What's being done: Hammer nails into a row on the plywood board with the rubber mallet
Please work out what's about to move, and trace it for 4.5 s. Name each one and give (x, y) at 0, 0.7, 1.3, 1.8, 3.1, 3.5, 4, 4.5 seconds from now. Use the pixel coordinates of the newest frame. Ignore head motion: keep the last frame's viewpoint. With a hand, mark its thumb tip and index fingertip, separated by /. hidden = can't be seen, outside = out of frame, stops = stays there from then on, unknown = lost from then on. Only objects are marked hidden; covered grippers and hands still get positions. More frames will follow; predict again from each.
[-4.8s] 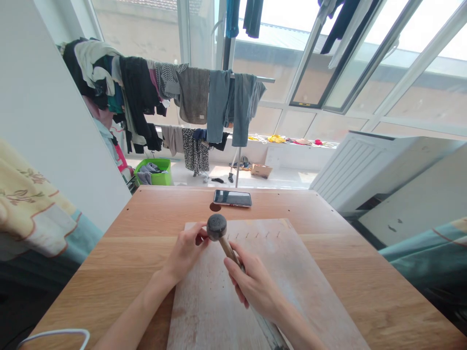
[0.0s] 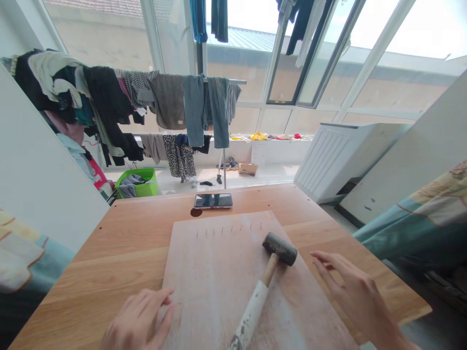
plywood board: (235, 280) (235, 280) (235, 280) (235, 280) (174, 293) (118, 308) (171, 295) (230, 289)
left hand: (173, 292)/(177, 279) (206, 230)/(208, 229) (215, 231)/(217, 230) (224, 229)/(226, 226) unknown
right hand: (314, 260)/(307, 258) (246, 225)/(246, 221) (232, 229)/(232, 224) (238, 226)/(239, 231) (245, 275)/(243, 264) (199, 291)/(193, 276) (240, 281)/(238, 268) (307, 289)/(305, 274)

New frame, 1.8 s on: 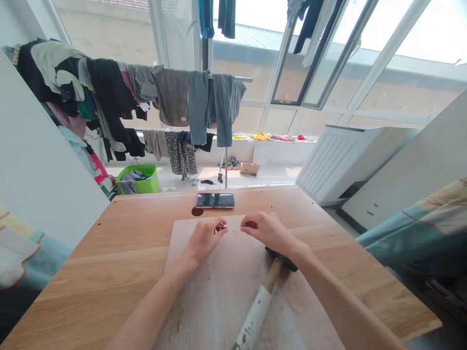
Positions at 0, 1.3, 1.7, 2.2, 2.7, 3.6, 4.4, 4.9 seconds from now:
rubber mallet with wooden handle: (274, 273) (274, 273) (274, 273) (274, 273) (274, 273) (300, 272) (295, 271) (292, 252)
plywood board: (236, 282) (174, 294) (116, 309) (171, 296) (232, 293) (228, 287) stops
small steel nail: hidden hidden hidden hidden hidden (232, 244) (261, 228) (261, 230)
right hand: (241, 228)/(242, 233) (248, 280)/(245, 268) (200, 295)/(193, 279) (242, 286)/(240, 272) (313, 298)/(310, 282) (300, 290)/(299, 267) (297, 291)/(292, 272) (292, 267)/(286, 250)

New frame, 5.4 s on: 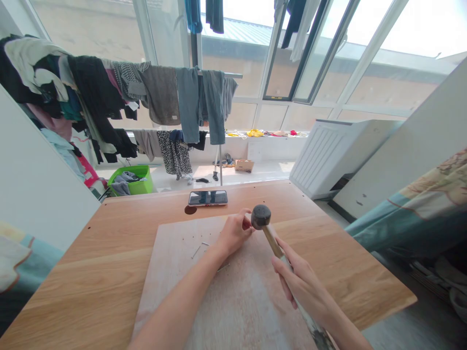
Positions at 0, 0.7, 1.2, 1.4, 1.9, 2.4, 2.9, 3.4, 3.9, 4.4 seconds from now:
rubber mallet with wooden handle: (271, 240) (287, 257) (288, 257) (288, 257) (267, 241) (259, 242) (275, 262) stops
small steel nail: hidden hidden hidden hidden hidden hidden (213, 248) (224, 234) (232, 226) (231, 229)
left hand: (254, 230)/(255, 215) (234, 259)/(244, 263) (239, 228)/(244, 227) (239, 229)/(245, 229) (239, 228)/(244, 221) (239, 229)/(245, 219) (209, 252)/(215, 249) (220, 239)/(223, 241) (225, 229)/(228, 236) (229, 230)/(232, 233)
right hand: (271, 255)/(270, 238) (287, 274)/(285, 257) (287, 274)/(286, 258) (288, 274)/(286, 257) (267, 255)/(265, 240) (259, 255)/(257, 240) (277, 279)/(276, 265) (273, 273)/(273, 264) stops

